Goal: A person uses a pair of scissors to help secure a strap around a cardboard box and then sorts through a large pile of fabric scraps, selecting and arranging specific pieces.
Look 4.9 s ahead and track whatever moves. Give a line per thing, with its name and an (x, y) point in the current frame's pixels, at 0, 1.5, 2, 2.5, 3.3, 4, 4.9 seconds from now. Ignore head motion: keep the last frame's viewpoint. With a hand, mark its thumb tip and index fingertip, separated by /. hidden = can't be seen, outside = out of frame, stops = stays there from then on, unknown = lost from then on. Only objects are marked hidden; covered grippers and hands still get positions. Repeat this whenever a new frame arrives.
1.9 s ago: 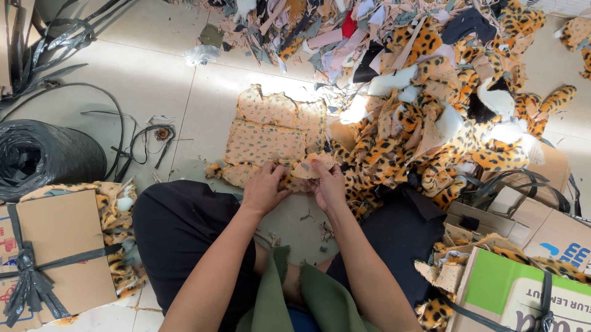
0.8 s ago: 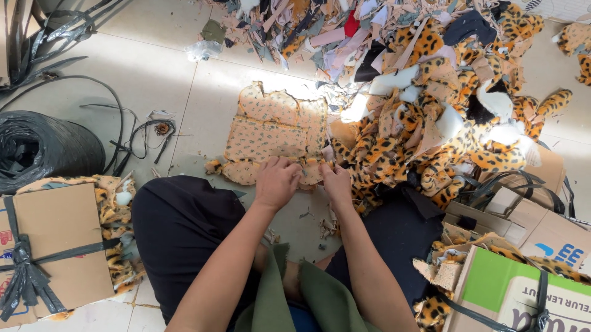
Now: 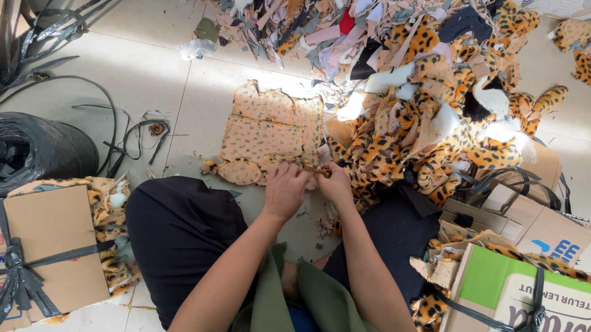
left hand: (308, 181)/(302, 184) (236, 158)/(221, 150) (233, 155)/(222, 150) (229, 154)/(223, 153) (228, 151)/(225, 157) (240, 156)/(222, 144) (225, 176)/(214, 161)
right hand: (317, 175)/(318, 170) (321, 164)/(331, 158) (320, 164)/(321, 149) (317, 162)/(329, 151) (268, 165)/(280, 144) stops

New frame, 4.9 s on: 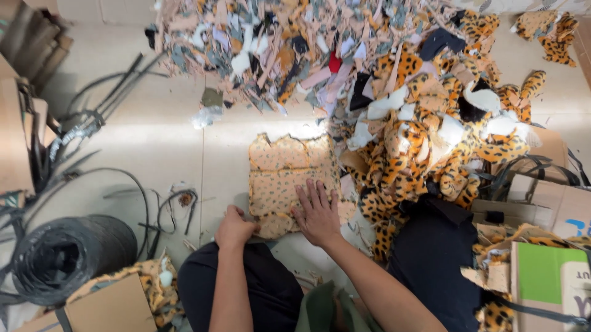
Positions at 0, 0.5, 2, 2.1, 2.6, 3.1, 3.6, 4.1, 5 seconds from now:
peach spotted fabric piece: (289, 186) (288, 186) (303, 189) (304, 188) (296, 201) stops
handful of mixed fabric scraps: hidden hidden (318, 29) (313, 27) (293, 70) (295, 77) (302, 83) (302, 80) (296, 162)
left hand: (256, 229)/(241, 216) (258, 220)/(250, 214) (285, 153)/(282, 147) (286, 152)/(284, 147) (292, 93)/(268, 86) (282, 83)/(268, 72) (272, 88)/(261, 75) (299, 60)/(282, 57) (291, 170)/(280, 157)
right hand: (291, 209)/(297, 187) (292, 211)/(296, 188) (314, 47)/outside (316, 46)/outside (303, 112)/(291, 91) (306, 107)/(320, 61) (337, 91)/(336, 71) (317, 79)/(324, 81) (305, 172)/(307, 171)

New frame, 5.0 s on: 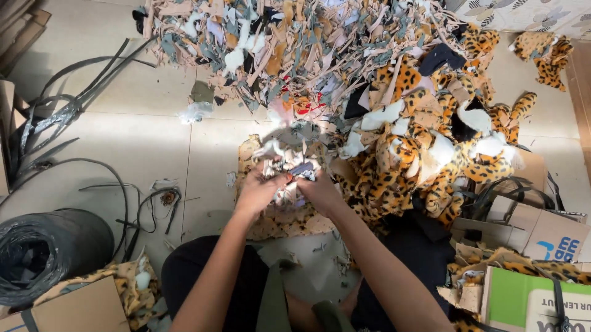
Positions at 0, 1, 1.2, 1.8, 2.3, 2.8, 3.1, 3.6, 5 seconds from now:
peach spotted fabric piece: (284, 214) (284, 214) (284, 214) (275, 199) (276, 202) (279, 196) stops
handful of mixed fabric scraps: (290, 172) (288, 188) (286, 186) (282, 183) (285, 186) (287, 181) (286, 182) (290, 179) (291, 184)
left hand: (284, 182)/(274, 166) (280, 204)/(273, 181) (281, 214)/(280, 186) (246, 184)/(252, 175) (250, 180)/(258, 169) (264, 170)/(261, 167) (265, 168)/(265, 167) (292, 186)/(278, 166) (291, 186)/(277, 164)
right hand: (298, 183)/(300, 181) (303, 194)/(308, 164) (289, 196)/(298, 165) (271, 200)/(283, 174) (271, 202)/(284, 174) (273, 201)/(285, 174) (274, 201)/(285, 174) (276, 207)/(299, 168) (319, 169)/(325, 157)

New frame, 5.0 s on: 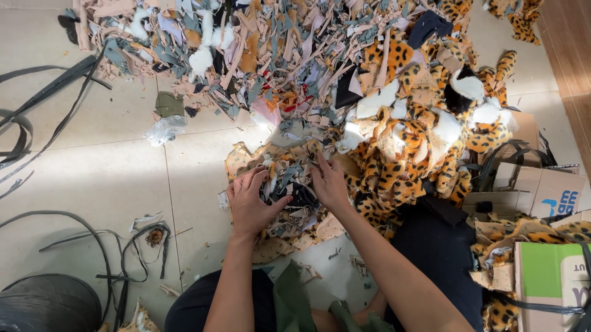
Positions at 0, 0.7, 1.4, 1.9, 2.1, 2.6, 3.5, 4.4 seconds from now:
handful of mixed fabric scraps: (289, 190) (286, 193) (287, 192) (287, 194) (286, 196) (276, 195) (279, 190) (280, 192)
left hand: (290, 193)/(269, 171) (292, 192)/(284, 166) (275, 198)/(284, 166) (276, 199)/(285, 167) (277, 199)/(284, 167) (248, 177)/(243, 158) (271, 176)/(249, 156) (272, 179)/(258, 159)
right hand: (316, 167)/(319, 151) (293, 190)/(300, 166) (296, 191)/(299, 168) (292, 188)/(280, 158) (278, 198)/(283, 166) (284, 196)/(294, 163) (275, 201)/(281, 174) (275, 199)/(280, 174)

